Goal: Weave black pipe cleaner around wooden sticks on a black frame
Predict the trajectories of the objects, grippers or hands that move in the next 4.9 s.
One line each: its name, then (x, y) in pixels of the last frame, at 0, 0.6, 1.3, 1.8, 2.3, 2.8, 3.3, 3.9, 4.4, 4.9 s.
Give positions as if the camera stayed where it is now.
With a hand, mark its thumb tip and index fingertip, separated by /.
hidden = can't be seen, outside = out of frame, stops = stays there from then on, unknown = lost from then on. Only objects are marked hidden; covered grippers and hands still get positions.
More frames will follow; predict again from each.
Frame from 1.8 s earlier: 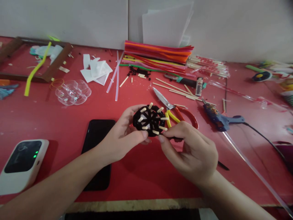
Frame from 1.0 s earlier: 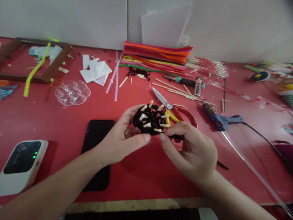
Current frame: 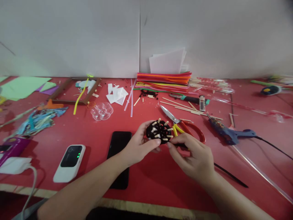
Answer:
round black frame with wooden sticks: (159, 131) (157, 130) (151, 126) (151, 126) (154, 126) (157, 129) (159, 131) (157, 136) stops
black pipe cleaner: (215, 165) (216, 168) (190, 149) (218, 172) (190, 149) (216, 165) (214, 165) (209, 161) (220, 171) (221, 174)
left hand: (163, 141)/(156, 123) (160, 140)/(153, 121) (153, 138)/(145, 118) (153, 137)/(144, 118) (160, 138)/(149, 119) (160, 139)/(152, 121) (163, 140)/(154, 123) (142, 124)/(144, 123) (141, 118)/(141, 121) (134, 121)/(135, 128)
right hand: (171, 142)/(172, 146) (169, 142)/(167, 142) (173, 140)/(168, 141) (174, 142)/(167, 139) (173, 142)/(172, 133) (172, 145)/(167, 142) (173, 142)/(168, 141) (172, 148)/(166, 148) (176, 152)/(169, 152) (176, 148)/(170, 149)

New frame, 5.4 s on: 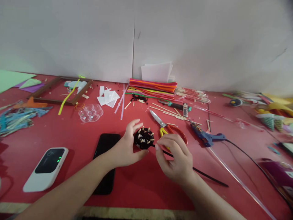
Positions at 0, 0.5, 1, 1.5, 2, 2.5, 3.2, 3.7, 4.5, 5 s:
black pipe cleaner: (194, 169) (191, 165) (190, 164) (190, 164) (189, 164) (203, 172) (207, 178) (207, 178) (207, 179) (210, 181)
left hand: (148, 150)/(139, 122) (150, 150)/(140, 123) (143, 143)/(148, 138) (141, 143)/(144, 141) (142, 145)/(147, 139) (142, 145)/(144, 141) (142, 146)/(145, 147) (143, 147)/(145, 145) (144, 147)/(142, 127) (146, 145)/(146, 123)
right hand: (160, 145)/(157, 145) (156, 146)/(152, 143) (155, 146)/(150, 143) (155, 145)/(150, 142) (154, 146)/(150, 143) (155, 148)/(154, 149) (155, 148)/(151, 151) (154, 148)/(151, 150) (154, 148)/(152, 150) (156, 145)/(155, 145)

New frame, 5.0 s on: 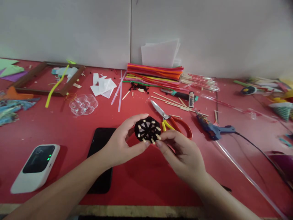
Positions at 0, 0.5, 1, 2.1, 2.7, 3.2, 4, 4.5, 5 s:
round black frame with wooden sticks: (147, 130) (147, 126) (147, 126) (142, 120) (147, 125) (139, 117) (136, 115) (141, 119) (141, 120)
black pipe cleaner: (225, 188) (220, 185) (219, 186) hidden (174, 173) (168, 155) (162, 157) (156, 141) (150, 140)
left hand: (147, 142)/(146, 116) (148, 136)/(143, 115) (147, 136)/(142, 116) (144, 135)/(134, 107) (147, 144)/(140, 110) (142, 127)/(133, 106) (140, 131)/(124, 103) (143, 136)/(130, 106) (146, 134)/(133, 109)
right hand: (158, 141)/(158, 142) (157, 144)/(157, 144) (156, 143)/(152, 145) (153, 138)/(155, 141) (157, 135)/(161, 140) (159, 135)/(157, 128) (155, 139)/(155, 139) (157, 146)/(154, 143) (157, 147)/(150, 145)

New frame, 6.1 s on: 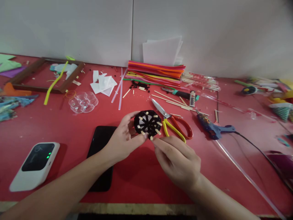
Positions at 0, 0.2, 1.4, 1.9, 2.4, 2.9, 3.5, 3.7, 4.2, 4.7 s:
round black frame with wooden sticks: (147, 123) (148, 124) (150, 125) (145, 123) (146, 123) (145, 121) (144, 121) (143, 119) (148, 126) (151, 127)
black pipe cleaner: hidden hidden (170, 153) (155, 139) (157, 134) (167, 147) (184, 144) (164, 160) (160, 155) (162, 156)
left hand: (149, 135)/(140, 115) (150, 134)/(141, 116) (152, 136)/(143, 118) (148, 136)/(138, 113) (148, 132)/(140, 116) (146, 130)/(139, 118) (145, 128)/(138, 116) (144, 126)/(137, 116) (152, 137)/(143, 118) (154, 138)/(145, 119)
right hand: (159, 143)/(150, 141) (158, 143)/(152, 143) (158, 143)/(157, 143) (159, 142)/(156, 143) (163, 140)/(157, 138) (161, 140)/(156, 137) (151, 148)/(145, 142) (152, 148)/(145, 142) (162, 141)/(156, 140) (163, 139)/(158, 138)

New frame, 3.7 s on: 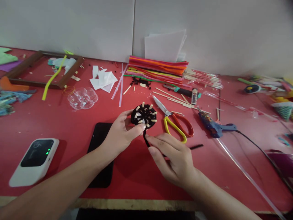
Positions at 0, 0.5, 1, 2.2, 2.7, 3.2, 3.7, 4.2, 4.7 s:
round black frame with wooden sticks: (144, 116) (149, 124) (152, 125) (140, 111) stops
black pipe cleaner: (166, 158) (161, 153) (164, 154) (175, 159) (173, 160) (174, 157) (166, 158) (166, 156) (167, 155)
blue hot glue gun: (214, 127) (214, 127) (214, 127) (214, 127) (214, 128) (222, 140) (178, 149) stops
left hand: (145, 124)/(138, 113) (153, 135)/(144, 115) (155, 135)/(146, 116) (142, 120)/(134, 116) (142, 120)/(139, 116) (142, 119)/(136, 115) (144, 120)/(136, 111) (144, 121)/(136, 111) (145, 121)/(133, 112)
right hand: (153, 146)/(146, 139) (163, 138)/(158, 137) (165, 137)/(159, 136) (193, 128)/(184, 117) (223, 127)/(215, 120) (198, 131)/(196, 124) (171, 148)/(171, 140) (171, 145)/(173, 140) (172, 146)/(174, 141)

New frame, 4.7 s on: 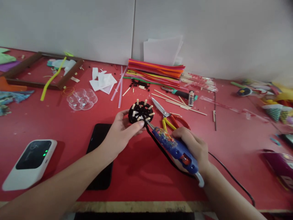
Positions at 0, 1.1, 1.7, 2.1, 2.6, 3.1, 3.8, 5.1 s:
black pipe cleaner: (166, 155) (166, 156) (167, 153) (165, 151) (165, 154) (165, 154) (165, 156) (172, 158)
blue hot glue gun: (176, 149) (176, 149) (177, 148) (176, 148) (177, 150) (179, 149) (180, 148) (193, 130)
right hand: (171, 146)/(172, 142) (171, 146)/(174, 143) (172, 146)/(174, 142) (172, 145)/(172, 139) (172, 149)/(174, 143) (172, 147)/(175, 142) (173, 147)/(177, 142) (189, 135)/(189, 123)

